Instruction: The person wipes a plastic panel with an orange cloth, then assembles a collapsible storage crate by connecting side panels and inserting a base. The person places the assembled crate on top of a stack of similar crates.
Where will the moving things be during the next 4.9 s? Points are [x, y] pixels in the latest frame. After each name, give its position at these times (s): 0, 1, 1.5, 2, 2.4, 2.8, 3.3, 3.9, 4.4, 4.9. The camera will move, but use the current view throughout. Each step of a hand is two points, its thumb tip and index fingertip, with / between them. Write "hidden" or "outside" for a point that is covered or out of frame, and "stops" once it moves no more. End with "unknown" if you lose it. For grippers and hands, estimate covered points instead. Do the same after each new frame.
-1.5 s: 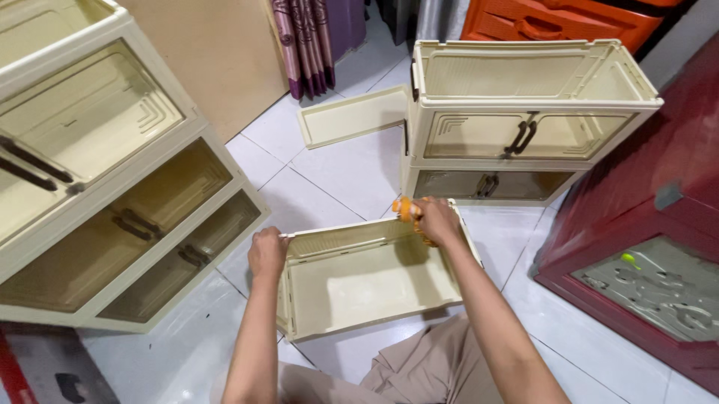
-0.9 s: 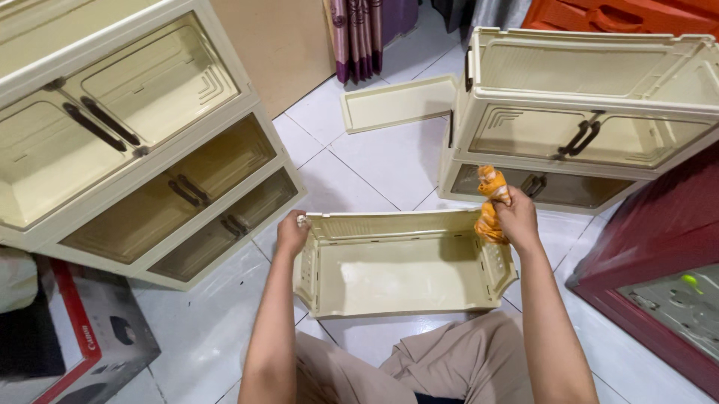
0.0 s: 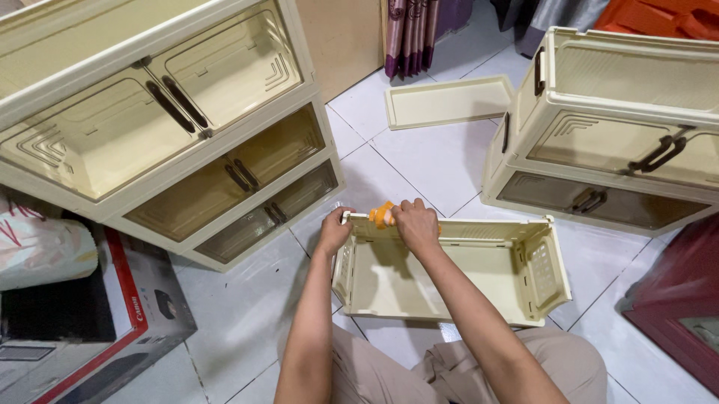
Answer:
orange cloth: [385, 214] [507, 225] [580, 246] [575, 247] [580, 245] [572, 248] [557, 234] [612, 323] [584, 292] [574, 312]
cream collapsible crate without doors: [444, 267] [444, 277] [441, 267] [437, 267] [442, 263] [440, 264] [439, 264] [450, 271] [435, 265] [428, 264]
left hand: [350, 222]/[354, 211] [356, 220]/[355, 210] [527, 223]/[542, 204] [539, 225]/[546, 215] [539, 223]/[550, 214] [533, 223]/[551, 215] [531, 221]/[538, 215] [521, 234]/[527, 213] [429, 306]/[426, 286] [400, 310]/[404, 308]
right hand: [403, 217]/[401, 215] [525, 230]/[518, 216] [574, 242]/[572, 233] [561, 248]/[560, 234] [564, 250]/[567, 234] [556, 251]/[556, 237] [560, 241]/[559, 226] [618, 313]/[602, 296] [587, 285]/[602, 272] [575, 317]/[582, 285]

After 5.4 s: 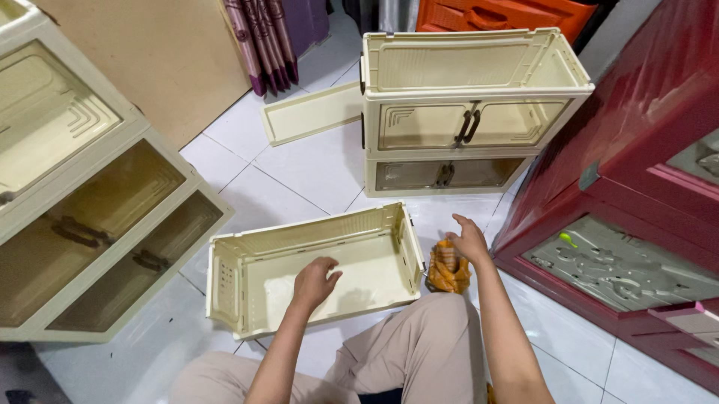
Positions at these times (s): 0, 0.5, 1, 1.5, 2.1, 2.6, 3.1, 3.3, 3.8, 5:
cream collapsible crate without doors: [315, 270] [315, 270] [315, 270] [315, 270] [328, 250] [379, 103] [433, 21] [428, 20] [417, 8] [418, 19]
stack of two cream crates with doors: [463, 129] [462, 120] [442, 115] [421, 131] stops
left hand: [339, 273]/[335, 265] [384, 103]/[369, 74] [358, 94]/[347, 89] [244, 217]/[217, 209] [210, 300]/[203, 288] [163, 105]/[166, 113] outside [303, 18]/outside [306, 88]/[300, 79] [303, 79]/[302, 97]
right hand: [448, 234]/[456, 214] [442, 174]/[459, 159] [418, 183]/[431, 163] [447, 219]/[437, 214] [434, 235]/[440, 229] [570, 73]/[573, 74] [566, 0]/[572, 6] [549, 19]/[555, 19] [536, 58]/[546, 40] [536, 54]/[535, 50]

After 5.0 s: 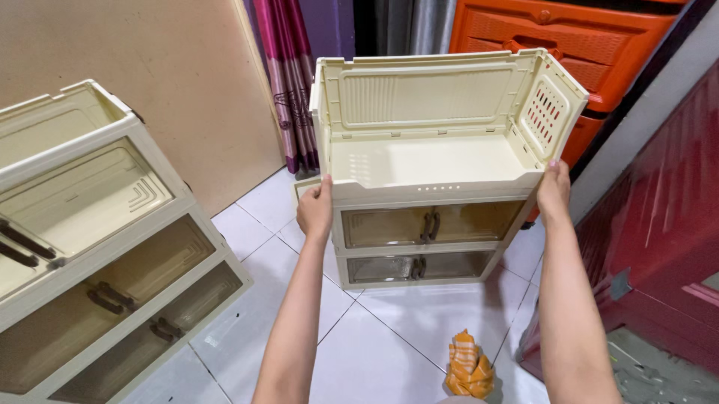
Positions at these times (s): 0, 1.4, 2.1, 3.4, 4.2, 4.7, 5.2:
cream collapsible crate without doors: [436, 129] [433, 146] [422, 144] [413, 141] [412, 145] [451, 141] [452, 136]
stack of two cream crates with doors: [426, 241] [401, 260] [390, 260] [396, 248] [401, 254] [448, 253] [448, 253]
left hand: [327, 176]/[325, 188] [310, 193]/[311, 174] [331, 224]/[335, 214] [386, 233]/[383, 209] [315, 180]/[312, 152] [556, 231]/[539, 191] [556, 216]/[533, 223]
right hand: [552, 162]/[551, 157] [354, 211]/[342, 199] [364, 217]/[349, 205] [444, 194]/[436, 179] [506, 273]/[508, 260] [534, 234]/[529, 221] [546, 225]/[539, 213]

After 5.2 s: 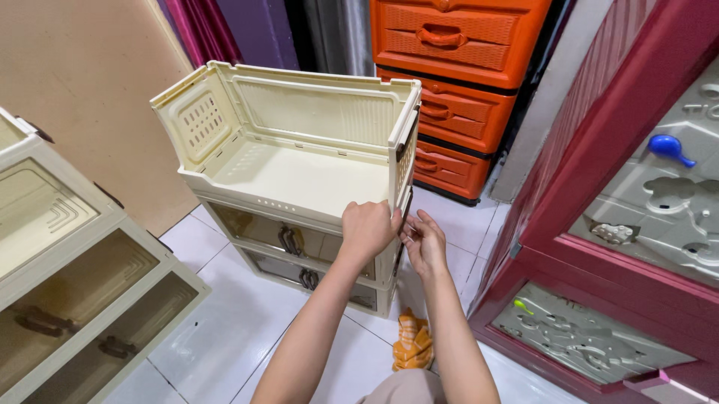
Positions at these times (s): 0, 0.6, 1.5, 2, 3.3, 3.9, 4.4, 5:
cream collapsible crate without doors: [299, 149] [291, 152] [285, 154] [286, 152] [302, 153] [361, 141] [436, 130] [436, 130]
stack of two cream crates with doors: [299, 256] [299, 256] [299, 256] [299, 256] [315, 255] [393, 238] [412, 241] [412, 241]
left hand: [398, 213]/[383, 221] [386, 243]/[369, 227] [377, 246]/[372, 218] [337, 237]/[338, 221] [194, 203]/[196, 196] [258, 212]/[260, 201] [241, 247]/[245, 244] [199, 324]/[187, 288]
right hand: [417, 221]/[419, 210] [399, 234]/[407, 205] [397, 244]/[398, 205] [370, 237]/[374, 210] [372, 250]/[403, 225] [407, 233]/[431, 213] [269, 267]/[268, 257] [212, 247]/[211, 234]

